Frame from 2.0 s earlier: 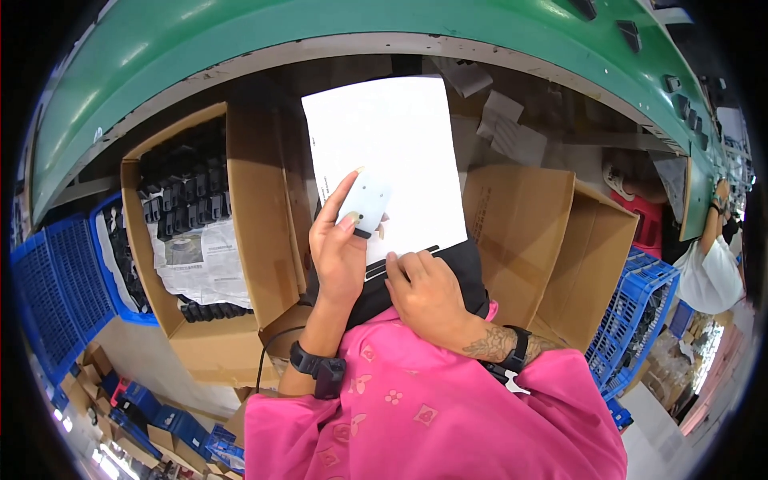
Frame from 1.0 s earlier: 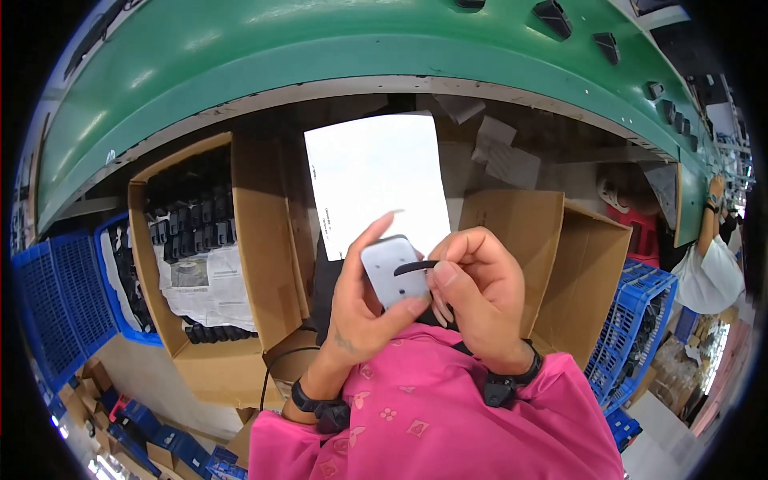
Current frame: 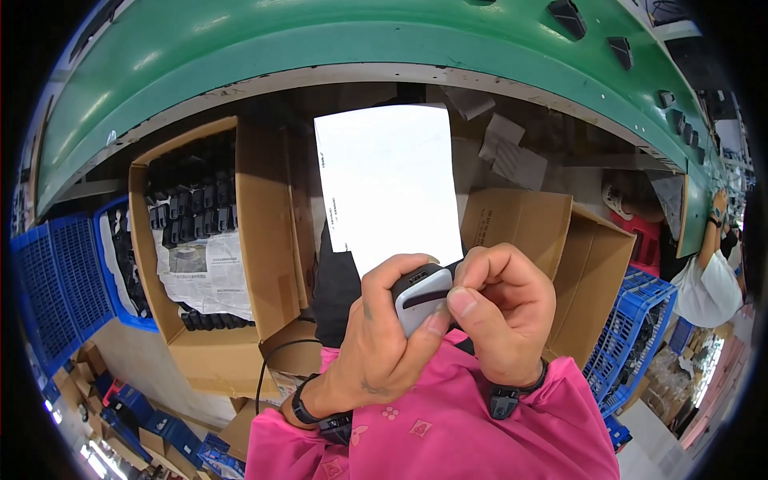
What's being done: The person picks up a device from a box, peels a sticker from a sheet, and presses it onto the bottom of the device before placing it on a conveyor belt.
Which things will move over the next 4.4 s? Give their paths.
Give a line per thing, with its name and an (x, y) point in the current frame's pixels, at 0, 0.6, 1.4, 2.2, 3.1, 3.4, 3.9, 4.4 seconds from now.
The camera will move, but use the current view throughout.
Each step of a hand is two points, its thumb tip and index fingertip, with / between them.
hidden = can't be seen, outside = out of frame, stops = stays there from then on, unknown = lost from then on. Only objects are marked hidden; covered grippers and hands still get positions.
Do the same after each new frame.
black device with grey base: (422, 299) (419, 296) (386, 302) (160, 263) hidden hidden hidden hidden
black device with grey base: outside outside outside outside outside (440, 46) (389, 202) (366, 221)
white sheet of black stickers: (388, 184) (388, 184) (388, 184) (394, 190) (371, 176) (397, 189) (412, 178) (393, 185)
black sticker strip: (426, 296) (420, 293) (383, 282) hidden hidden hidden hidden hidden
left hand: (445, 313)/(417, 256) (442, 307)/(413, 254) (403, 295)/(389, 248) (166, 252)/(157, 263) (267, 113)/(252, 94) outside (387, 204)/(389, 163) (371, 224)/(368, 187)

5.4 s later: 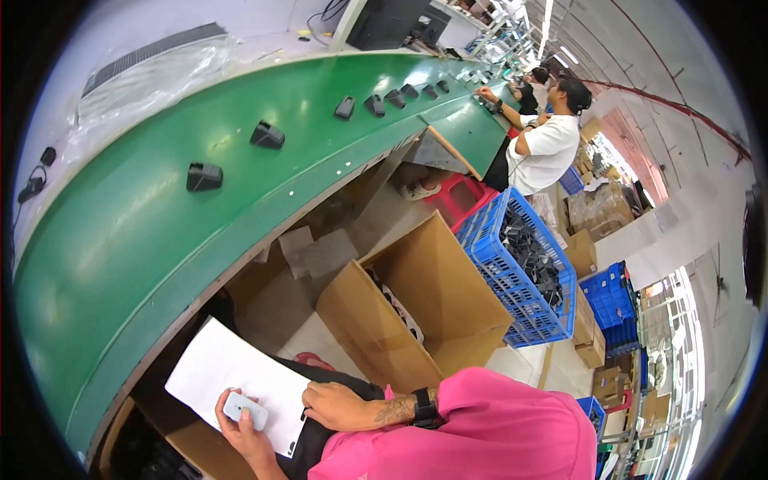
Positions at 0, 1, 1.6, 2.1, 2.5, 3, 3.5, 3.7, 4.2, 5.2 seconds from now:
black device with grey base: (245, 410) outside outside (371, 474) (319, 464) (315, 453) (313, 452) (315, 448) (278, 448) (318, 431)
black sticker strip: hidden (372, 458) (372, 455) (368, 449) (303, 402) (299, 401) (300, 392) (304, 392) (307, 354) (295, 431)
left hand: (248, 410)/(228, 388) (364, 476)/(336, 456) (353, 473)/(342, 448) (367, 468)/(340, 443) (330, 462)/(303, 426) (327, 453)/(295, 415) (325, 450)/(292, 410) (326, 449)/(295, 409) (278, 442)/(262, 414) (327, 434)/(286, 407)
right hand: (312, 414)/(316, 403) (374, 440)/(317, 415) (381, 438)/(319, 419) (377, 433)/(319, 411) (323, 393)/(312, 366) (319, 394)/(305, 367) (319, 381)/(309, 372) (317, 389)/(315, 384) (327, 354)/(329, 356) (307, 419)/(311, 415)

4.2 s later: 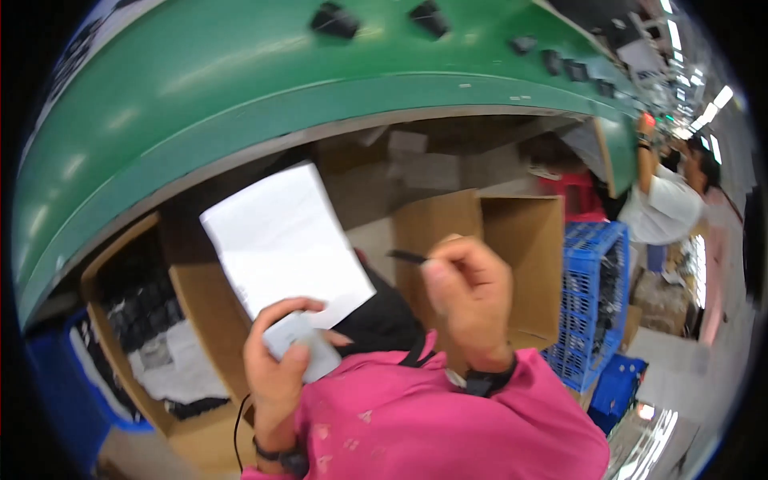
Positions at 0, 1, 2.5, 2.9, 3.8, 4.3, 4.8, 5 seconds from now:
black device with grey base: (301, 346) (350, 347) (339, 334) (318, 325) (272, 293) (286, 282) (298, 332) (326, 360)
white sheet of black stickers: (288, 245) (288, 245) (288, 245) (288, 245) (303, 245) (305, 238) (294, 245) (294, 245)
black sticker strip: (408, 257) (346, 339) (336, 324) (296, 321) (288, 314) (303, 301) hidden hidden
black sticker strip: (307, 341) (307, 341) hidden hidden (317, 335) (320, 337) (311, 358) (296, 383)
left hand: (310, 341)/(306, 297) (372, 359)/(347, 306) (357, 342)/(334, 300) (316, 332)/(292, 295) (233, 297)/(279, 269) (263, 284)/(287, 258) (306, 340)/(297, 305) (337, 379)/(317, 326)
right hand: (430, 270)/(432, 273) (370, 333)/(375, 330) (357, 312)/(373, 313) (344, 343)/(339, 334) (333, 344)/(329, 319) (338, 333)/(348, 321) (355, 342)/(363, 338) (353, 367)/(359, 360)

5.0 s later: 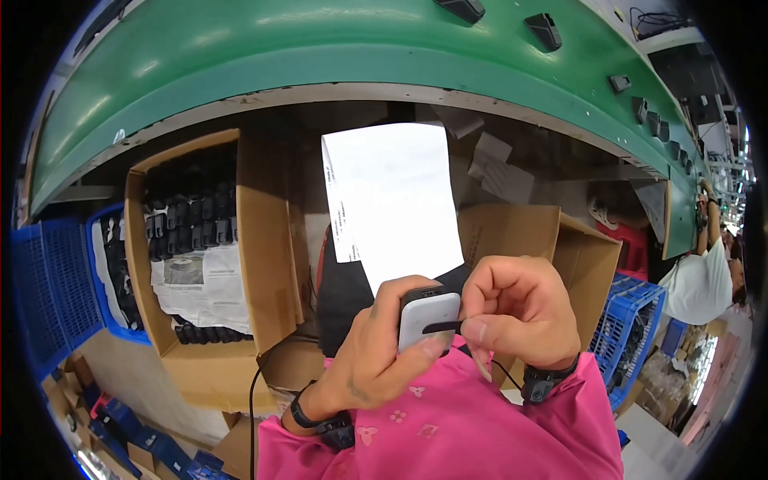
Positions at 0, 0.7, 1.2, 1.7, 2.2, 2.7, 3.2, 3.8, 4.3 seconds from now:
black device with grey base: (428, 318) (433, 322) (436, 324) (434, 321) (426, 311) (412, 306) (359, 255) (164, 277) (174, 261)
white sheet of black stickers: (391, 202) (391, 202) (391, 202) (391, 202) (391, 202) (391, 202) (395, 196) (431, 210) (431, 227)
black sticker strip: (442, 326) (449, 317) (447, 316) (445, 310) (437, 298) (418, 279) (347, 253) hidden hidden
right hand: (471, 327)/(477, 321) (473, 321)/(478, 315) (472, 322)/(482, 314) (463, 315)/(474, 310) (455, 296)/(464, 295) (464, 271)/(469, 285) (405, 262)/(410, 264) (445, 214)/(442, 200) (441, 222)/(444, 210)

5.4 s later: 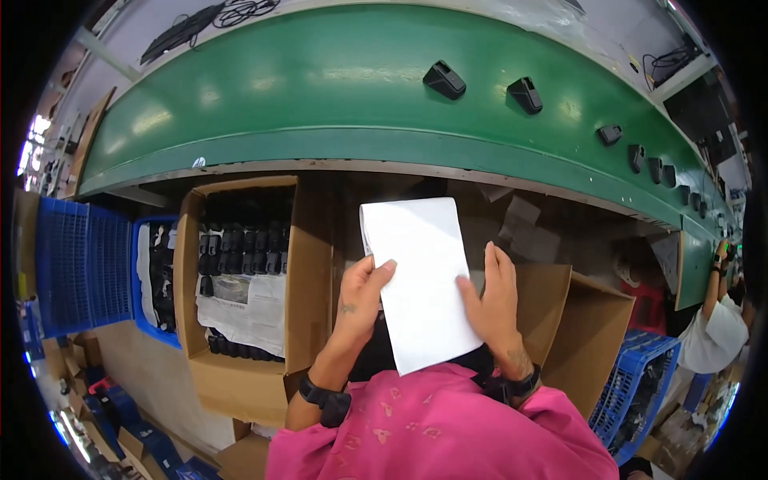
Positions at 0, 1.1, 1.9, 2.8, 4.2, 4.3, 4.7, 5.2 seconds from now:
white sheet of black stickers: (420, 282) (442, 289) (441, 288) (420, 323) (420, 317) (405, 309) (365, 289) (338, 288)
left hand: (396, 258)/(401, 266) (452, 296)/(446, 307) (464, 304)/(459, 308) (307, 300)/(371, 236) (420, 402)/(380, 301) (407, 364)/(381, 283) (334, 299)/(339, 291) (237, 265)/(246, 263)
right hand: (467, 279)/(490, 251) (466, 297)/(455, 312) (467, 282)/(460, 287) (432, 388)/(407, 371) (419, 333)/(416, 339) (404, 332)/(406, 335) (374, 321)/(377, 325) (464, 290)/(464, 299)

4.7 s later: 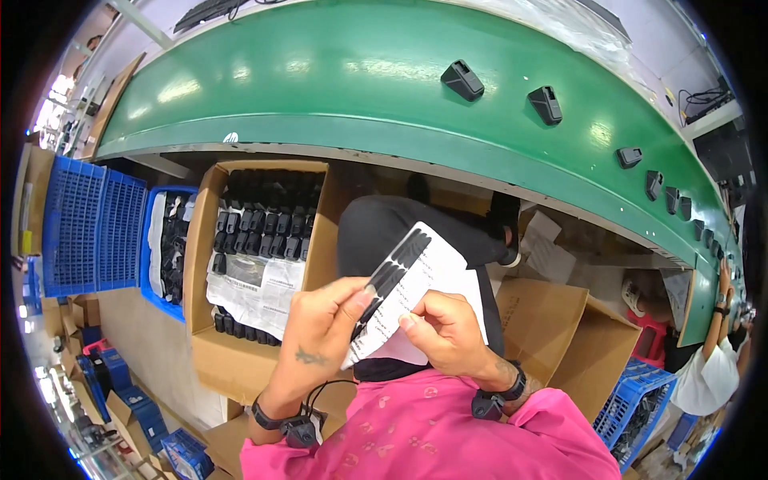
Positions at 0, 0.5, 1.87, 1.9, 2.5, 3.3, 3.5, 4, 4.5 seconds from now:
black device with grey base: (462, 80) (462, 80) (462, 80) (462, 80) (462, 80) (447, 88) (407, 238) (378, 247) (404, 251)
white sheet of black stickers: (402, 288) (368, 282) (363, 265) (361, 262) (399, 302) (384, 273) (384, 273) (401, 285) (405, 288)
left hand: (369, 294)/(374, 286) (264, 247)/(273, 245) (248, 211)/(260, 208) (244, 207)/(257, 204) (376, 213)/(375, 200) (342, 251)/(335, 234) (408, 281)/(388, 232) (408, 259)/(381, 231) (428, 267)/(403, 231)
right hand: (405, 320)/(406, 324) (487, 299)/(486, 308) (464, 291)/(453, 278) (467, 290)/(456, 280) (462, 339)/(451, 332) (461, 106)/(470, 110) (441, 253)/(429, 253) (427, 224)/(433, 202) (436, 225)/(445, 216)

